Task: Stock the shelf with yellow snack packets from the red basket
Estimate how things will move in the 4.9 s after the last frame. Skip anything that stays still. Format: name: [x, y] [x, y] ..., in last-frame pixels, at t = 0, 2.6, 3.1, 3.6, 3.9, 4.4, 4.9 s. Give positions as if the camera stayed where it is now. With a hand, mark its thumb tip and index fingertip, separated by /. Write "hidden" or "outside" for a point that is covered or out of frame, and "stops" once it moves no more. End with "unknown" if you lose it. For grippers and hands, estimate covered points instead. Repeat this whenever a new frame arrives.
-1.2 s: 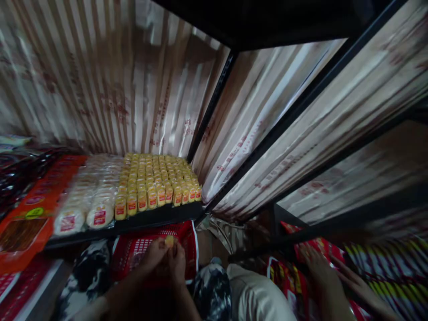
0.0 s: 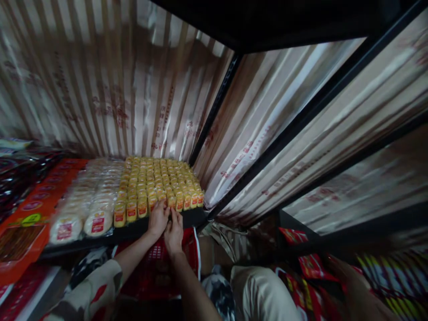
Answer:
yellow snack packet: hidden hidden hidden [172, 252] [168, 249] [163, 246] [157, 209]
left hand: [167, 208]/[167, 201] [165, 255]/[167, 260] unknown

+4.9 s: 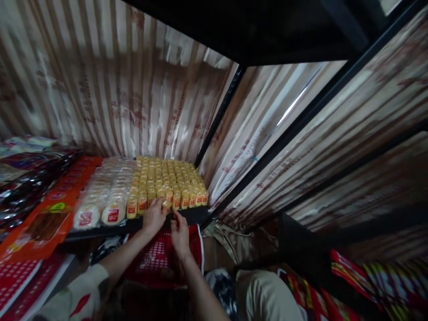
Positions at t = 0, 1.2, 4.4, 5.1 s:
yellow snack packet: hidden hidden [167, 253] [158, 246]
left hand: [163, 207]/[166, 200] [168, 208]/[171, 202] [164, 256]/[162, 258] [144, 254]/[154, 244]
right hand: [174, 221]/[173, 211] [176, 215]/[177, 202] [170, 244]/[170, 245] [167, 242]/[170, 240]

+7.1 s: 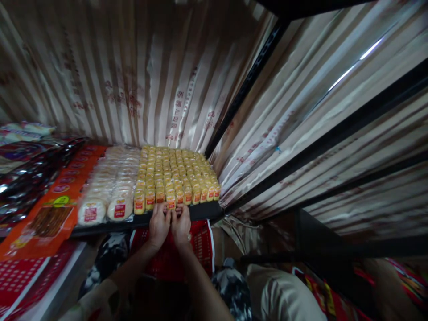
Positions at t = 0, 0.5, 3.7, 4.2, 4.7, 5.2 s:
yellow snack packet: hidden hidden [164, 248] [159, 253] [153, 263] [156, 247]
left hand: [168, 210]/[169, 205] [169, 209]/[171, 203] [159, 254]/[155, 245] [151, 263]/[149, 252] [142, 263]/[152, 254] [157, 255]/[153, 244]
right hand: [176, 210]/[176, 208] [178, 207]/[179, 204] [171, 250]/[176, 241] [167, 258]/[169, 249] [165, 261]/[168, 254] [165, 243]/[173, 227]

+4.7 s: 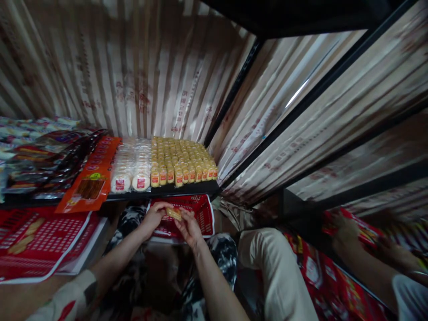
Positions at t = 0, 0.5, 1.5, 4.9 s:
yellow snack packet: [173, 213] [174, 204] [172, 180] [171, 181]
left hand: [165, 212]/[172, 207] [176, 208]/[171, 203] [170, 186]/[170, 185] [176, 209]/[176, 206]
right hand: [182, 211]/[182, 209] [181, 199]/[185, 192] [177, 183]/[175, 180] [185, 207]/[185, 207]

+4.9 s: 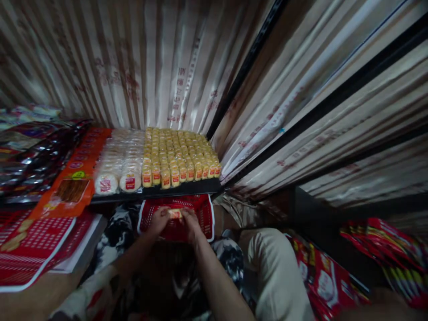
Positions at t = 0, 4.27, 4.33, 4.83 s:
yellow snack packet: [175, 214] [216, 170] stops
left hand: [171, 211]/[171, 207] [177, 213]/[176, 209] [177, 212]/[177, 209] [179, 204]/[177, 204]
right hand: [181, 209]/[181, 209] [185, 207]/[185, 207] [184, 206]/[185, 205] [187, 197]/[186, 194]

